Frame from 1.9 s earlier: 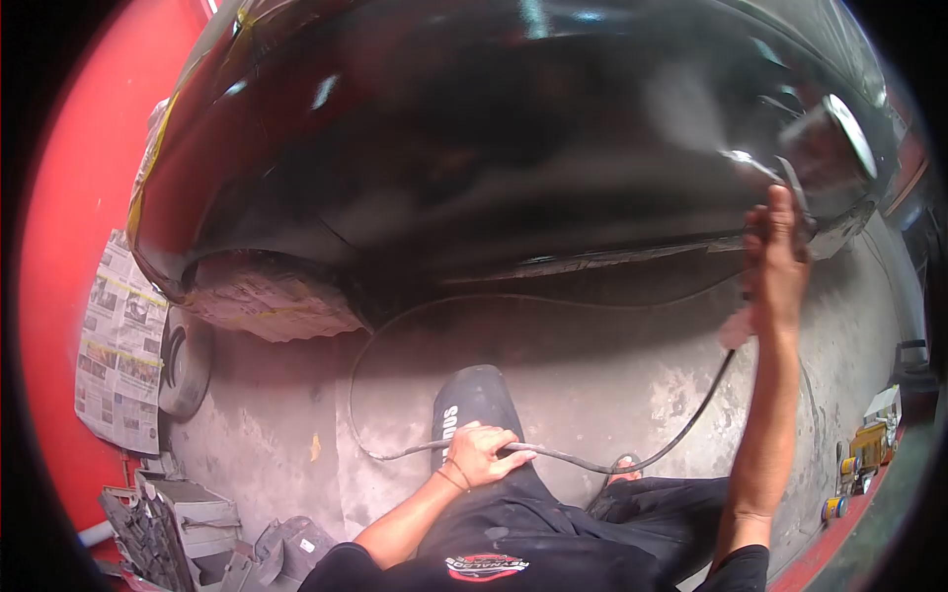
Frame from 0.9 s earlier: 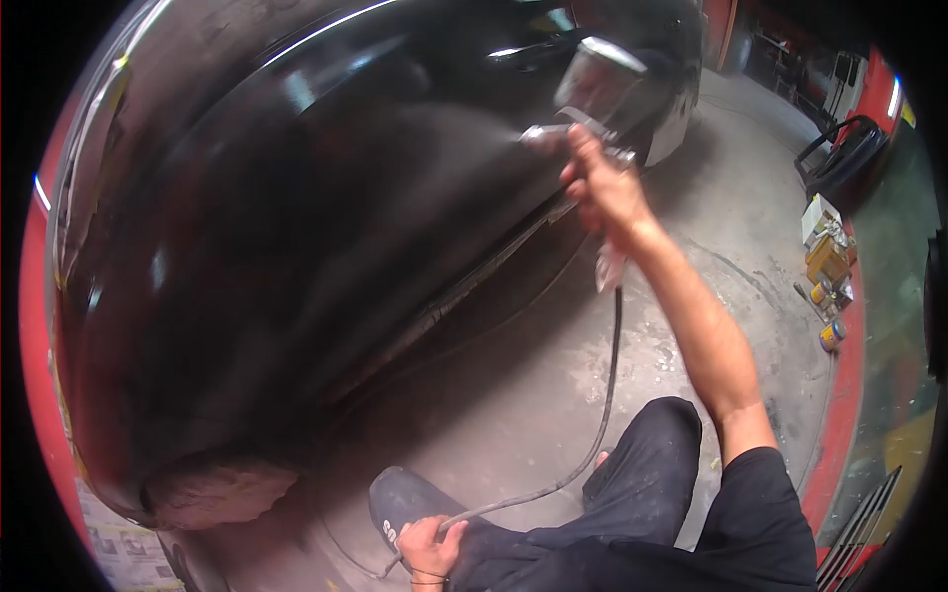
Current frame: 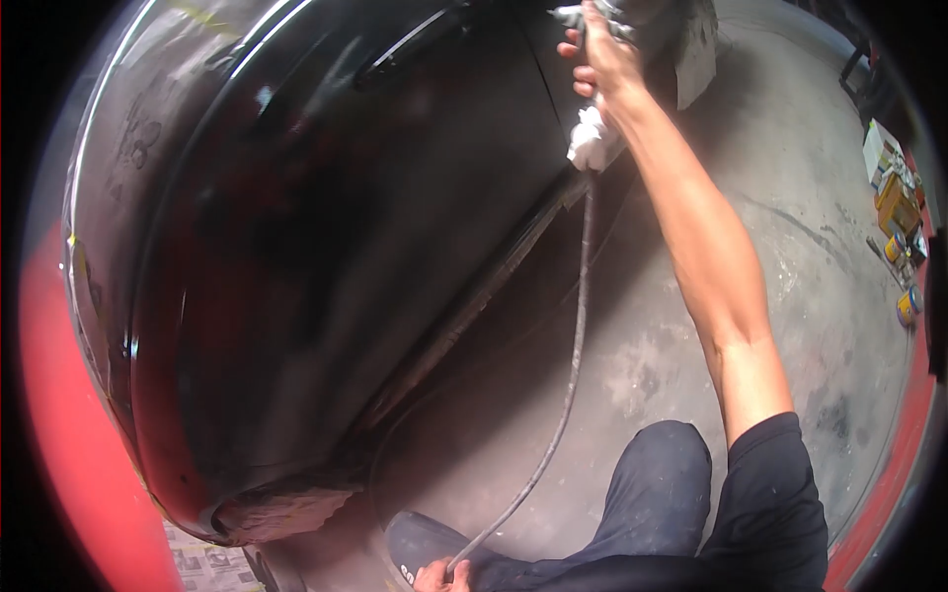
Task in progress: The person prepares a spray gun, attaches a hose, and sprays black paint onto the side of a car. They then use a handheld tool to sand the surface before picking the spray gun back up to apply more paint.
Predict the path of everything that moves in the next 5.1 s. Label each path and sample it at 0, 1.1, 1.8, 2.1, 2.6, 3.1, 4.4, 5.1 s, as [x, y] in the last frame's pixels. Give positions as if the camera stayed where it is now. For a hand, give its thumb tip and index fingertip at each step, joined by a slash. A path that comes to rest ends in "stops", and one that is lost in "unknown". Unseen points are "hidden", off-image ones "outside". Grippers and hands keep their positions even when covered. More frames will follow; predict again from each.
metal spray gun with paint cup: [604, 18] outside [602, 4] outside [425, 146] [553, 44] [282, 272] [591, 116]
black air hose: [567, 407] [653, 371] [605, 362] [628, 345] [564, 476] [544, 489] [527, 542] [573, 537]
round paint cup lid: hidden hidden outside outside [454, 42] outside [210, 176] outside
left hand: [469, 563]/[461, 565] [485, 574]/[476, 576] [484, 560]/[478, 562] [492, 559]/[484, 557] [468, 569]/[457, 571] [439, 577]/[425, 577] stops
right hand: outside/[570, 25] outside [607, 13]/[583, 32] outside [422, 186]/[427, 181] [528, 70]/[562, 96] [275, 302]/[324, 304] [582, 137]/[608, 203]

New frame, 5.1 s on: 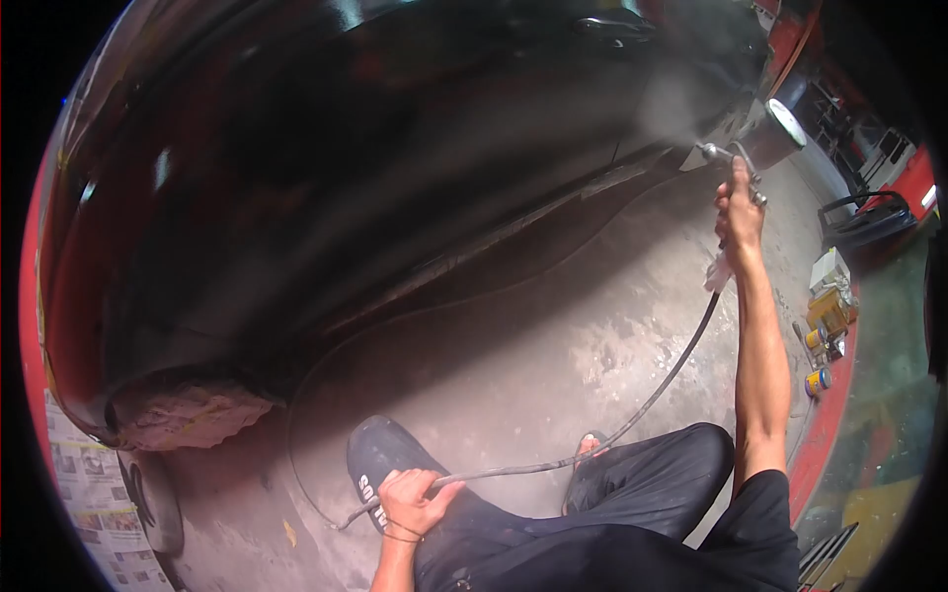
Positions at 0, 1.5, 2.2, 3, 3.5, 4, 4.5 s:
metal spray gun with paint cup: [744, 155] [582, 188] [663, 182] [366, 355] [577, 219] [693, 167] [558, 216]
black air hose: [619, 432] [547, 491] [562, 467] [499, 480] [540, 487] [575, 418] [521, 466]
round paint cup lid: [787, 123] [647, 130] [712, 145] [366, 286] [636, 172] [734, 144] [598, 174]
right hand: [738, 161]/[723, 194] [580, 208]/[560, 247] [659, 190]/[640, 219] [361, 379]/[375, 386] [580, 234]/[560, 268] [686, 166]/[674, 193] [557, 229]/[552, 260]

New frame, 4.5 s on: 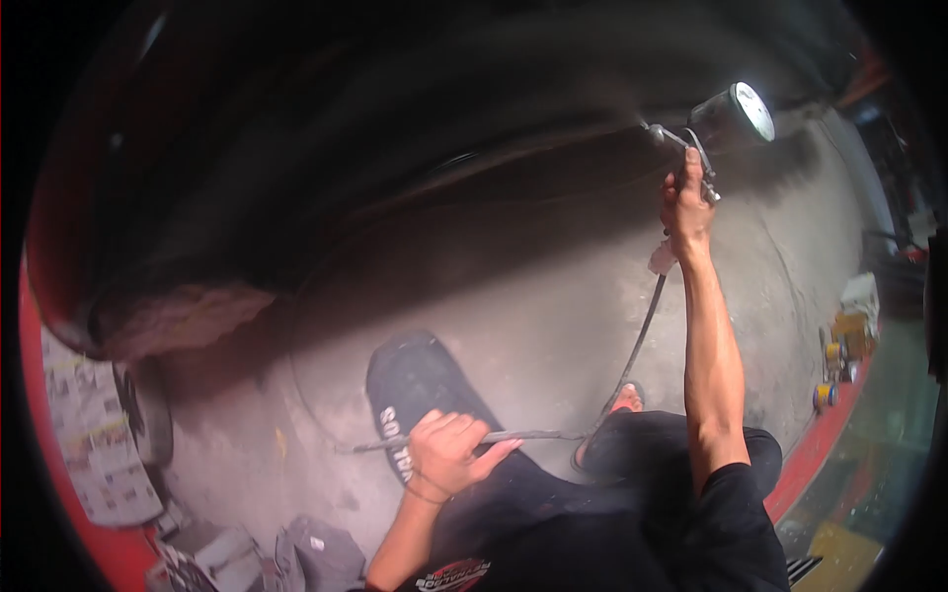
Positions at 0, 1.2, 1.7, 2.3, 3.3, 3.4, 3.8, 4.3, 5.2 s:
metal spray gun with paint cup: [693, 138] [647, 173] [798, 180] [505, 192] [669, 165] [710, 157] [754, 140] [832, 135] [921, 236]
black air hose: [595, 428] [596, 448] [625, 399] [560, 429] [618, 393] [641, 375] [692, 372] [742, 455] [890, 209]
round paint cup lid: [752, 111] [708, 137] [843, 192] [550, 144] [710, 153] [747, 147] [781, 130] [824, 105] hidden
left hand: [515, 441]/[475, 447] [520, 443]/[477, 451] [522, 437]/[483, 445] [513, 429]/[471, 443] [526, 431]/[495, 442] [541, 431]/[506, 442] [589, 425]/[547, 447] [648, 464]/[616, 481] unknown
right hand: [690, 152]/[672, 185] [641, 189]/[622, 220] [795, 179]/[767, 191] [499, 209]/[495, 239] [666, 167]/[645, 186] [708, 154]/[687, 171] [749, 142]/[735, 154] [850, 148]/[828, 163] [924, 253]/[919, 228]

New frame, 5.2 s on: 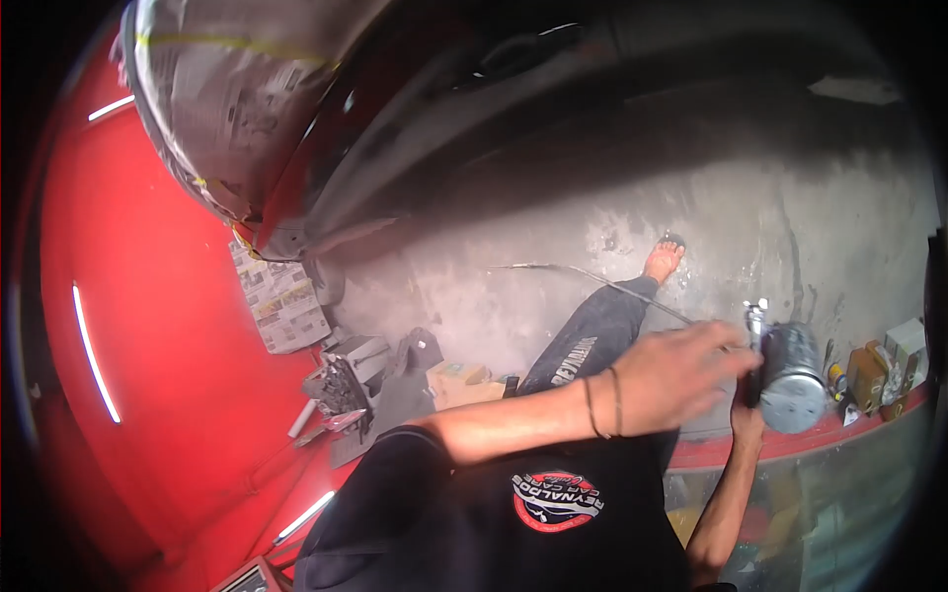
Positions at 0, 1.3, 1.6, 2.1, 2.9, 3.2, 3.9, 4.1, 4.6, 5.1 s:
metal spray gun with paint cup: [761, 355] [910, 312] [921, 285] [926, 261] [933, 359] [925, 362] [920, 364] [917, 357] [909, 278] [894, 256]
black air hose: [630, 292] [884, 230] [891, 211] [895, 192] [933, 342] [917, 377] [902, 398] [896, 383] [880, 349] [858, 342]
round paint cup lid: [794, 403] hidden hidden hidden hidden hidden hidden hidden [925, 263] [912, 240]
right hand: [741, 371]/[765, 346] [911, 332]/[907, 318] [923, 303]/[918, 291] [930, 281]/[925, 267] [929, 371]/[934, 355] [916, 386]/[923, 363] [913, 382]/[918, 362] [912, 371]/[916, 353] [905, 296]/[906, 279] [884, 269]/[886, 256]

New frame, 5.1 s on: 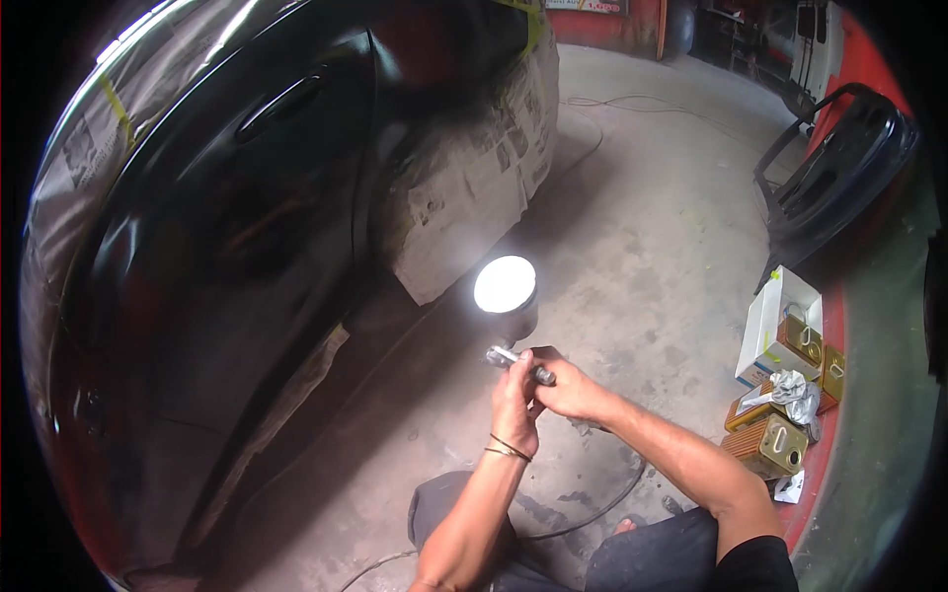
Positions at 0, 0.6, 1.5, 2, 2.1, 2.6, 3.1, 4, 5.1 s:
metal spray gun with paint cup: [508, 348] [456, 366] [455, 363] [455, 362] [454, 365] [480, 407] [475, 373] [448, 369] [451, 370]
black air hose: [604, 511] [581, 506] [585, 504] [587, 503] [576, 501] [584, 505] [545, 418] [539, 499] [542, 492]
round paint cup lid: [505, 284] [454, 313] [450, 310] [448, 309] [447, 308] hidden hidden [456, 309] [466, 311]
left hand: [525, 355]/[535, 364] [473, 366]/[478, 372] unknown
right hand: [524, 384]/[515, 364] outside/[576, 585] unknown

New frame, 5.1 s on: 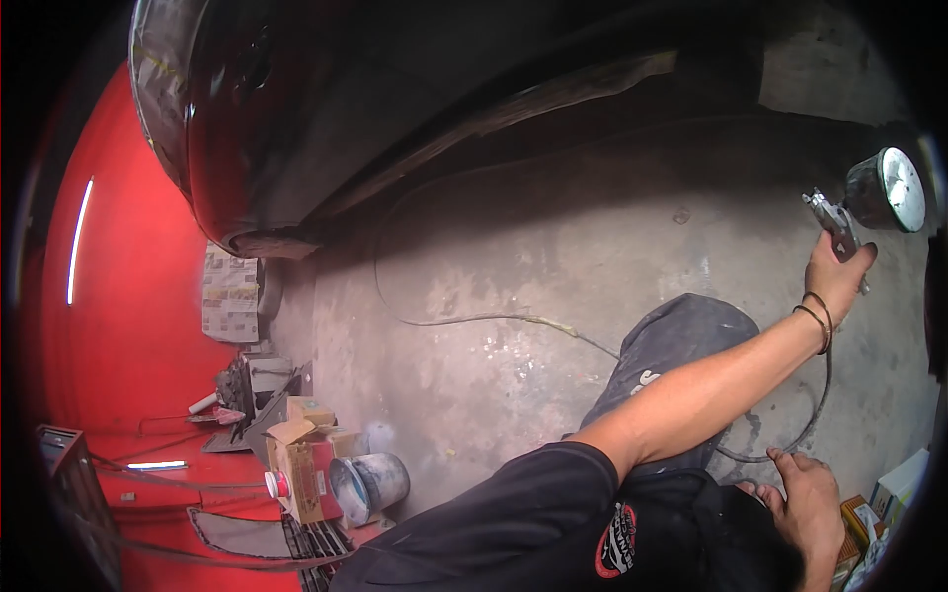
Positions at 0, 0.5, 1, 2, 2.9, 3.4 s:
metal spray gun with paint cup: [841, 218] [839, 216] [840, 215] [841, 218] [833, 213] [879, 236]
black air hose: [803, 437] [801, 440] [800, 444] [809, 449] [815, 469] [775, 501]
round paint cup lid: [902, 188] [900, 187] [899, 186] [899, 187] [870, 159] hidden
left hand: [866, 250]/[852, 240] [866, 249]/[850, 236] [866, 245]/[851, 241] [870, 248]/[853, 249] [862, 234]/[844, 242] [883, 259]/[863, 291]

